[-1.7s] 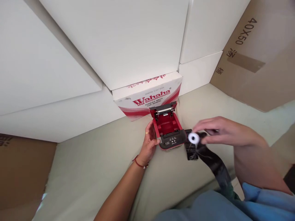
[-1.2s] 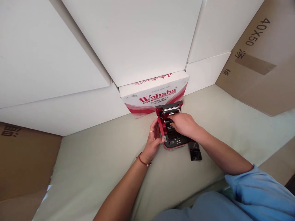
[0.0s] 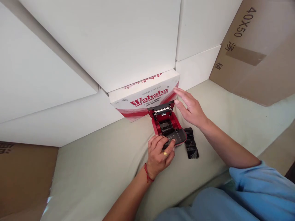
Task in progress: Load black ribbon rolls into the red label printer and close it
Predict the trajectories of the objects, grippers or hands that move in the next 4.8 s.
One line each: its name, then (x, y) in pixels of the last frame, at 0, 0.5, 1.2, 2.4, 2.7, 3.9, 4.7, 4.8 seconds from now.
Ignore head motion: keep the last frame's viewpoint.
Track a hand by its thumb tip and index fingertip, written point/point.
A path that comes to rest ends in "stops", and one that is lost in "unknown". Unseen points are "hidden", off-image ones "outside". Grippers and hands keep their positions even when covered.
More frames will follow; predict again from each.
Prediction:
black ribbon roll: (165, 126) hidden hidden (165, 126) (175, 127) (208, 128) stops
black ribbon roll: (189, 136) (189, 136) (189, 136) (189, 136) (189, 136) (188, 134) (165, 126) (163, 125)
left hand: (170, 148)/(177, 142) (171, 148)/(178, 143) (160, 141)/(149, 123) (160, 139)/(152, 120) stops
right hand: (174, 101)/(169, 92) (176, 133)/(170, 129) (177, 135)/(170, 132) (167, 122)/(166, 125) (176, 129)/(174, 125) (193, 137)/(184, 133) (167, 125)/(161, 122) (173, 135)/(166, 134)

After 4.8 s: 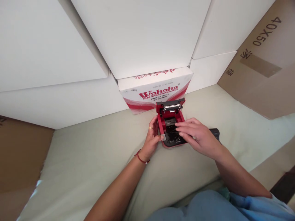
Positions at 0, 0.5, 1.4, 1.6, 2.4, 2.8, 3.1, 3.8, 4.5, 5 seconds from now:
black ribbon roll: (214, 133) (214, 133) (214, 133) (214, 133) (214, 133) (214, 133) (214, 133) (214, 133) (211, 131) (185, 130)
black ribbon roll: (171, 122) (173, 123) (173, 123) (173, 123) (173, 123) (173, 123) (169, 125) (199, 146) (200, 133) (200, 133)
left hand: (164, 136)/(158, 116) (172, 147)/(180, 141) (173, 145)/(179, 142) (166, 141)/(169, 130) (164, 135)/(151, 114) (163, 135)/(154, 115) (164, 135)/(157, 116) stops
right hand: (179, 134)/(172, 131) (186, 141)/(178, 138) (179, 134)/(177, 122) (179, 136)/(176, 122) (184, 152)/(177, 145) (179, 128)/(173, 127) (172, 120)/(169, 123) (197, 147)/(196, 146) (213, 133)/(209, 130) (186, 132)/(181, 127)

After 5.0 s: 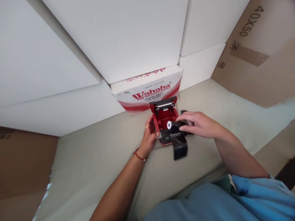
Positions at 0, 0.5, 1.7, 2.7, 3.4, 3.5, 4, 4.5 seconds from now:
black ribbon roll: (177, 126) (166, 121) (169, 122) (169, 122) (169, 122) (169, 122) (164, 122) (165, 120)
left hand: (159, 133)/(153, 115) (160, 133)/(154, 115) (171, 143)/(177, 138) (157, 133)/(158, 124) (159, 133)/(147, 114) (159, 133)/(148, 115) (159, 134)/(152, 116) (159, 134)/(153, 116)
right hand: (179, 127)/(175, 124) (169, 118)/(164, 114) (174, 92)/(167, 92) (177, 128)/(170, 123) (181, 149)/(172, 141) (181, 148)/(172, 141) (167, 117)/(165, 121) (167, 120)/(165, 116)

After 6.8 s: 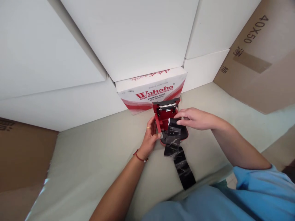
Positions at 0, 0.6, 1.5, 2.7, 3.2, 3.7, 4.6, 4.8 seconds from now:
black ribbon roll: (176, 123) (169, 121) (169, 121) hidden hidden hidden (168, 123) (177, 121)
left hand: (161, 134)/(156, 116) (161, 134)/(156, 117) (166, 142)/(168, 132) (166, 140)/(167, 130) (159, 133)/(155, 121) (161, 133)/(149, 114) (161, 135)/(155, 117) (161, 135)/(155, 117)
right hand: (176, 125)/(172, 126) (172, 121)/(168, 119) (181, 150)/(173, 142) (176, 133)/(172, 121) (179, 134)/(172, 124) (181, 151)/(173, 144) (173, 123)/(170, 123) (177, 126)/(173, 122)

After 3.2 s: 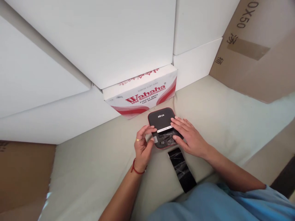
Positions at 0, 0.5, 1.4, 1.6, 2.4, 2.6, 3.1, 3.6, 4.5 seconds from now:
black ribbon roll: (175, 153) (175, 153) (175, 153) (175, 153) (175, 153) (175, 156) (167, 122) (161, 124) (162, 124)
black ribbon roll: hidden hidden (163, 125) (170, 123) (188, 134) stops
left hand: (153, 137)/(148, 125) (156, 138)/(143, 118) (156, 138)/(150, 120) (156, 139)/(150, 120) (155, 138)/(150, 119) (156, 138)/(150, 119) (157, 139)/(150, 119) (157, 138)/(150, 119) (169, 147)/(173, 140)
right hand: (174, 136)/(167, 126) (178, 154)/(168, 148) (168, 125)/(166, 125) (170, 129)/(166, 125) (179, 150)/(174, 147) (179, 158)/(172, 153) (171, 125)/(166, 120) (164, 123)/(159, 120) (172, 103)/(168, 92)

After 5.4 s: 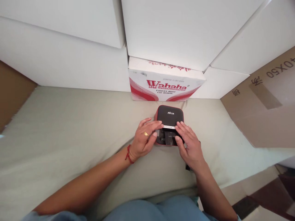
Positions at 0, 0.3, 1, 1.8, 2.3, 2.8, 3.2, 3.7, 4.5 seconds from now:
black ribbon roll: (168, 122) (168, 122) (168, 122) (178, 126) (175, 163) stops
black ribbon roll: (189, 168) (189, 168) (189, 168) (189, 168) (194, 144) (202, 160) (172, 120) (167, 124) (168, 122)
left hand: (155, 135)/(163, 124) (158, 134)/(158, 116) (159, 132)/(156, 110) (159, 133)/(158, 112) (157, 133)/(158, 112) (158, 133)/(158, 112) (158, 133)/(158, 112) (158, 133)/(158, 113) (164, 149)/(173, 144)
right hand: (176, 137)/(172, 127) (176, 139)/(172, 128) (181, 146)/(174, 142) (178, 133)/(178, 128) (187, 152)/(185, 150) (201, 162)/(196, 155) (172, 123)/(170, 117) (170, 129)/(164, 126) (190, 108)/(190, 97)

